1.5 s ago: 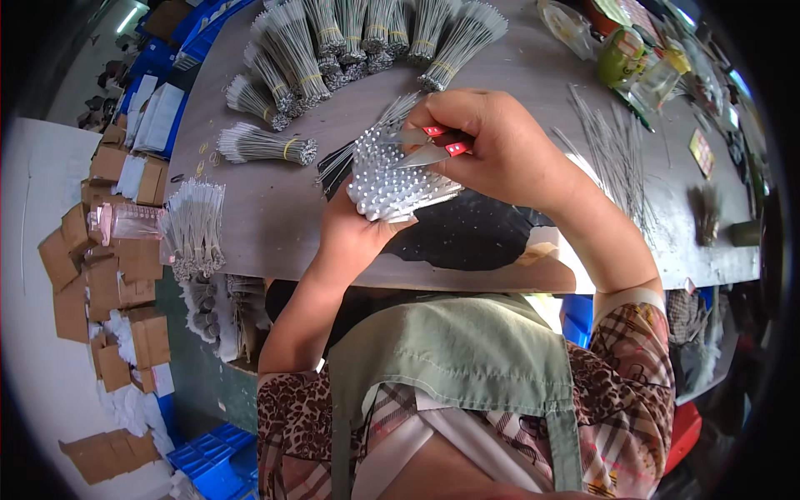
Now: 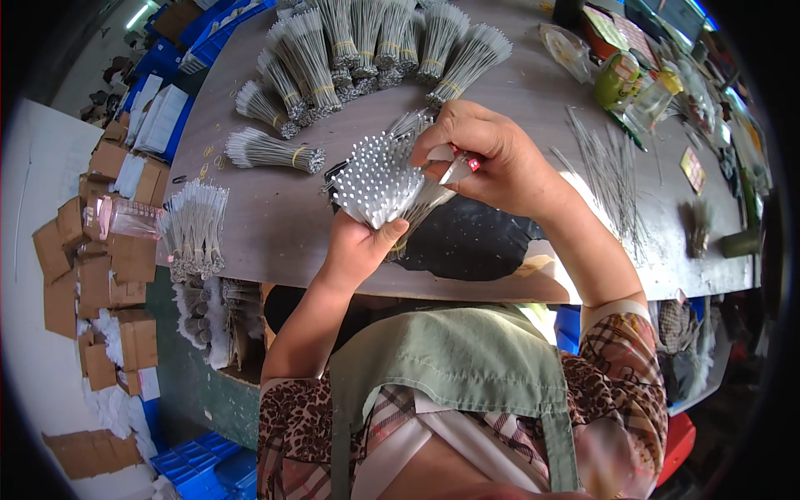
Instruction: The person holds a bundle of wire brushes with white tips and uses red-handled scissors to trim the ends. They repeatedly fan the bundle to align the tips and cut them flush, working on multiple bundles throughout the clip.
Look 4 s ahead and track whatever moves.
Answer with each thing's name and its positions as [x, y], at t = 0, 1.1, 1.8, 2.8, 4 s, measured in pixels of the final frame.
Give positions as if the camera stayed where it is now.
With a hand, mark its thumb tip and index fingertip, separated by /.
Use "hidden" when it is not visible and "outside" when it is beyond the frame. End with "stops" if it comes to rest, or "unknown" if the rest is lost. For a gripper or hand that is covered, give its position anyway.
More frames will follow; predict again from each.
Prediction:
bunch of white-tipped wire brushes: [385, 182] [378, 180] [393, 170] [403, 165] [378, 159]
red-handled scissors: [462, 162] [469, 130] [476, 168] [463, 162] [455, 161]
left hand: [409, 223]/[403, 190] [397, 202]/[388, 183] [419, 197]/[406, 183] [414, 194]/[405, 176] [384, 183]/[371, 168]
right hand: [442, 177]/[429, 159] [435, 149]/[443, 131] [434, 177]/[441, 158] [451, 158]/[453, 145] [435, 171]/[439, 163]

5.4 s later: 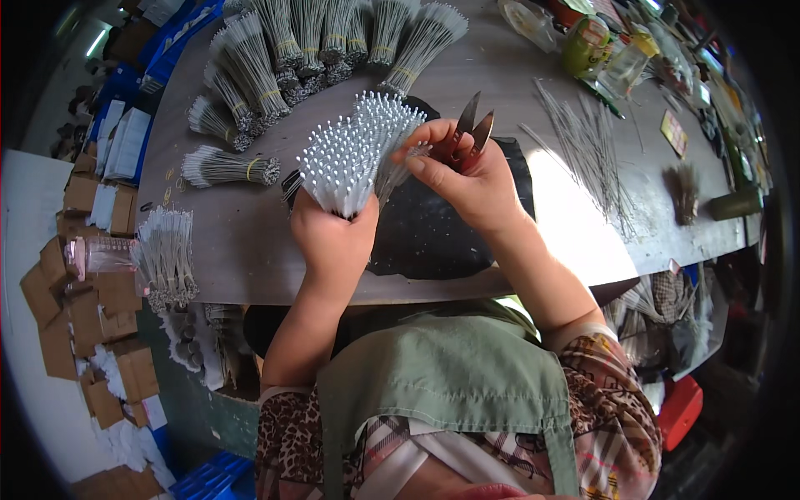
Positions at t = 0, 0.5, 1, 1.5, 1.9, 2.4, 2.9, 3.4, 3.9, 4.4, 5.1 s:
bunch of white-tipped wire brushes: [356, 156] [366, 158] [360, 159] [354, 159] [352, 151] [293, 173] [306, 168] [325, 167] [326, 193] [356, 212] [360, 209]
red-handled scissors: [469, 140] [472, 163] [443, 162] [562, 90] [627, 56] [533, 103] [406, 182] [417, 179] [422, 217] [409, 252] [408, 248]
left hand: [366, 191]/[346, 172] [373, 195]/[356, 172] [378, 189]/[358, 171] [373, 188]/[347, 173] [364, 186]/[345, 165] [320, 188]/[301, 170] [328, 187]/[309, 171] [339, 185]/[328, 174] [341, 205]/[328, 190] [344, 224]/[332, 196] [350, 223]/[333, 190]
right hand: [413, 167]/[409, 145] [427, 165]/[424, 161] [410, 158]/[413, 143] [515, 62]/[519, 63] [617, 51]/[610, 40] [450, 164]/[429, 167] [379, 188]/[362, 200] [368, 205]/[370, 202] [428, 224]/[395, 249] [423, 250]/[423, 289] [419, 248]/[423, 282]

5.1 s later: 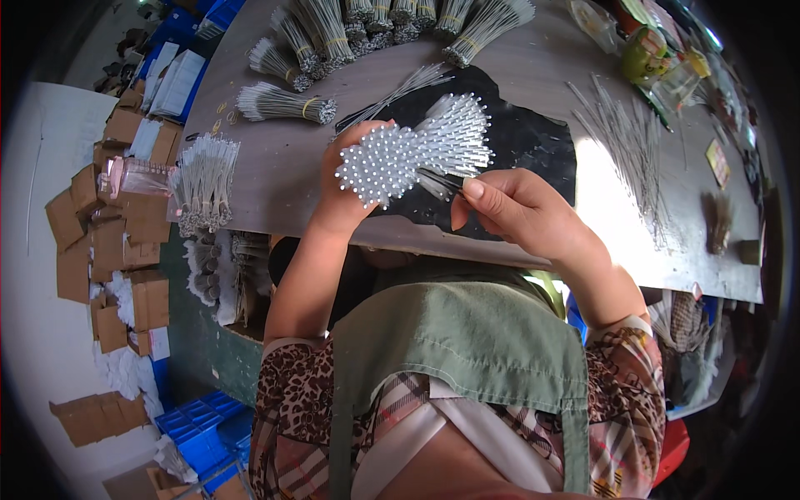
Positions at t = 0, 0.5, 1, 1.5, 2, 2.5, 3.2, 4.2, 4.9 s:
bunch of white-tipped wire brushes: [412, 151] [412, 152] [393, 132] [371, 121] [388, 120] [392, 129] [395, 131] [397, 127] [400, 121]
red-handled scissors: [455, 185] [452, 188] [454, 183] [451, 173] [485, 126] [503, 132] [490, 121] [482, 132] [480, 129]
left hand: [400, 163]/[389, 130] [401, 163]/[388, 131] [398, 151]/[389, 133] [386, 141]/[369, 120] [387, 143]/[377, 124] [387, 152]/[357, 133] [388, 153]/[358, 133] [390, 148]/[364, 131] [395, 143]/[371, 126]
right hand: [466, 183]/[462, 224] [459, 195]/[460, 208] [471, 183]/[457, 220] [467, 171]/[448, 214] [474, 146]/[454, 160] [454, 144]/[452, 134] [440, 140]/[439, 136] [462, 115]/[458, 107] [447, 129]/[457, 131]

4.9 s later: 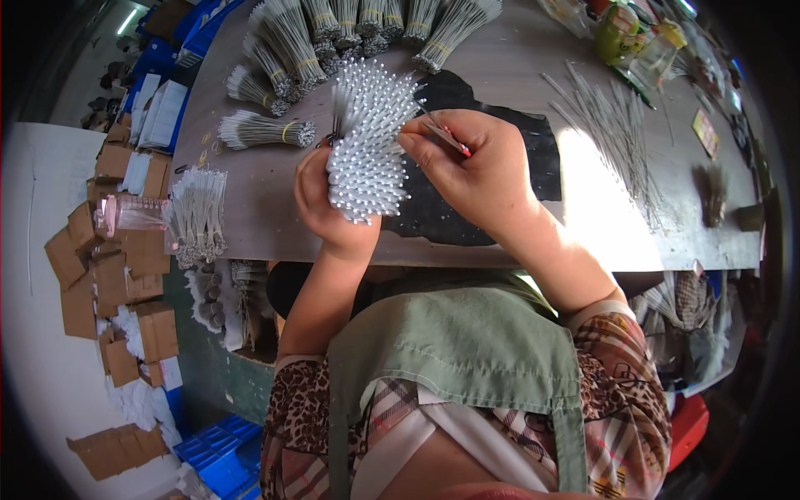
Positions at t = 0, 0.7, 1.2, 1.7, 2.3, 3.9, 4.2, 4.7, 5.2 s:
bunch of white-tipped wire brushes: [371, 140] [376, 139] [375, 154] [377, 161] [366, 138] [323, 183] [302, 187] [289, 177] [299, 131]
red-handled scissors: [450, 139] [482, 108] [441, 196] [438, 192] [435, 160] [413, 191] [406, 181] [401, 175] [399, 130]
left hand: [369, 162]/[343, 149] [372, 159]/[359, 149] [372, 170]/[359, 152] [375, 173]/[361, 155] [362, 158]/[350, 144] [336, 195]/[316, 170] [317, 196]/[305, 162] [293, 186]/[286, 148] [301, 158]/[302, 124]
right hand: [416, 144]/[427, 144] [438, 131]/[432, 139] [453, 204]/[456, 204] [452, 197]/[476, 205] [446, 164]/[438, 177] [427, 193]/[404, 209] [425, 185]/[401, 206] [415, 176]/[393, 200] [363, 185]/[383, 109]

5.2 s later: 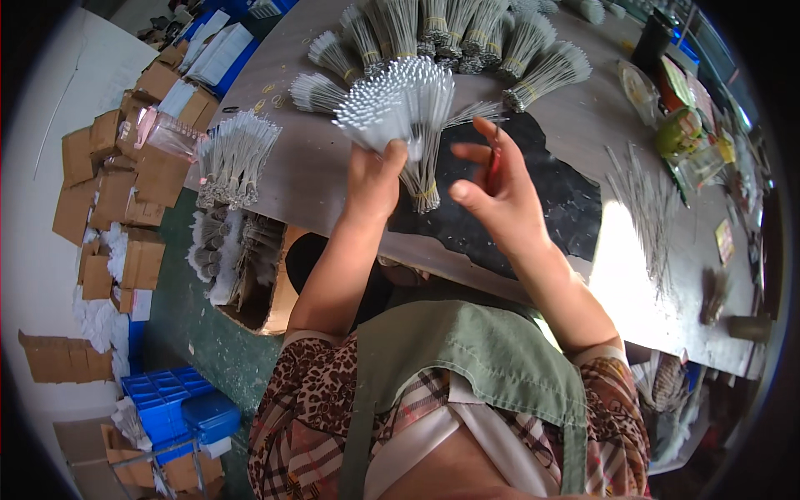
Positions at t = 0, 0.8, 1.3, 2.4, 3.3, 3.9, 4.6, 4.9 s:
bunch of white-tipped wire brushes: [400, 115] [425, 130] [407, 141] [419, 137] [440, 210] [442, 217] [435, 218] [430, 215]
red-handled scissors: [495, 152] [503, 131] [477, 125] [484, 116] [505, 162] [515, 152] [504, 159] [498, 154]
left hand: [400, 140]/[399, 109] [447, 168]/[444, 119] [416, 143]/[419, 118] [413, 138]/[412, 118] [462, 237]/[463, 211] [462, 236]/[464, 231] [452, 239]/[453, 231] [447, 235]/[447, 226]
right hand: [452, 187]/[481, 128] [458, 168]/[456, 120] [442, 161]/[430, 112] [445, 165]/[448, 107] [488, 178]/[481, 151] [491, 161]/[498, 170] [474, 171]/[488, 175] [467, 167]/[474, 168]

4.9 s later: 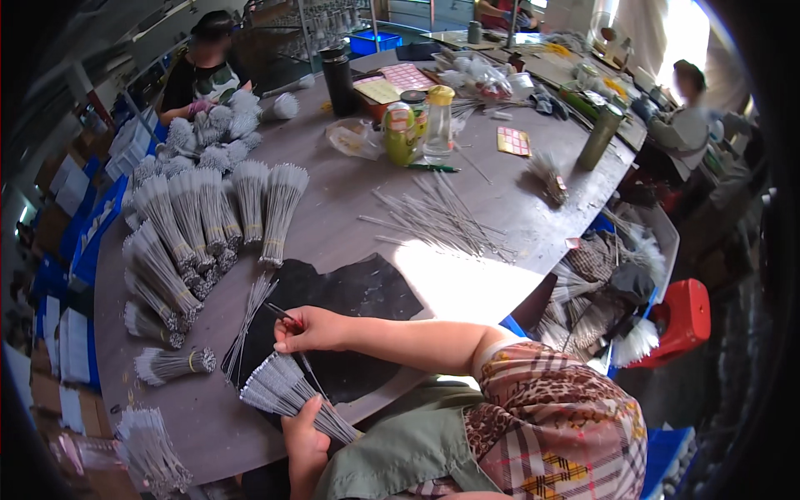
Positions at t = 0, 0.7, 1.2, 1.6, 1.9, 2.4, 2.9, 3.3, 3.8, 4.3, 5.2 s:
right hand: [277, 350]/[284, 344] [271, 344]/[282, 343] [268, 327]/[290, 341] [272, 336]/[295, 338] [275, 351]/[296, 344] [278, 345]/[303, 340] [289, 349]/[287, 341] [290, 347]/[305, 337] [284, 349]/[294, 346] [286, 346]/[298, 343] [291, 339]/[301, 343]

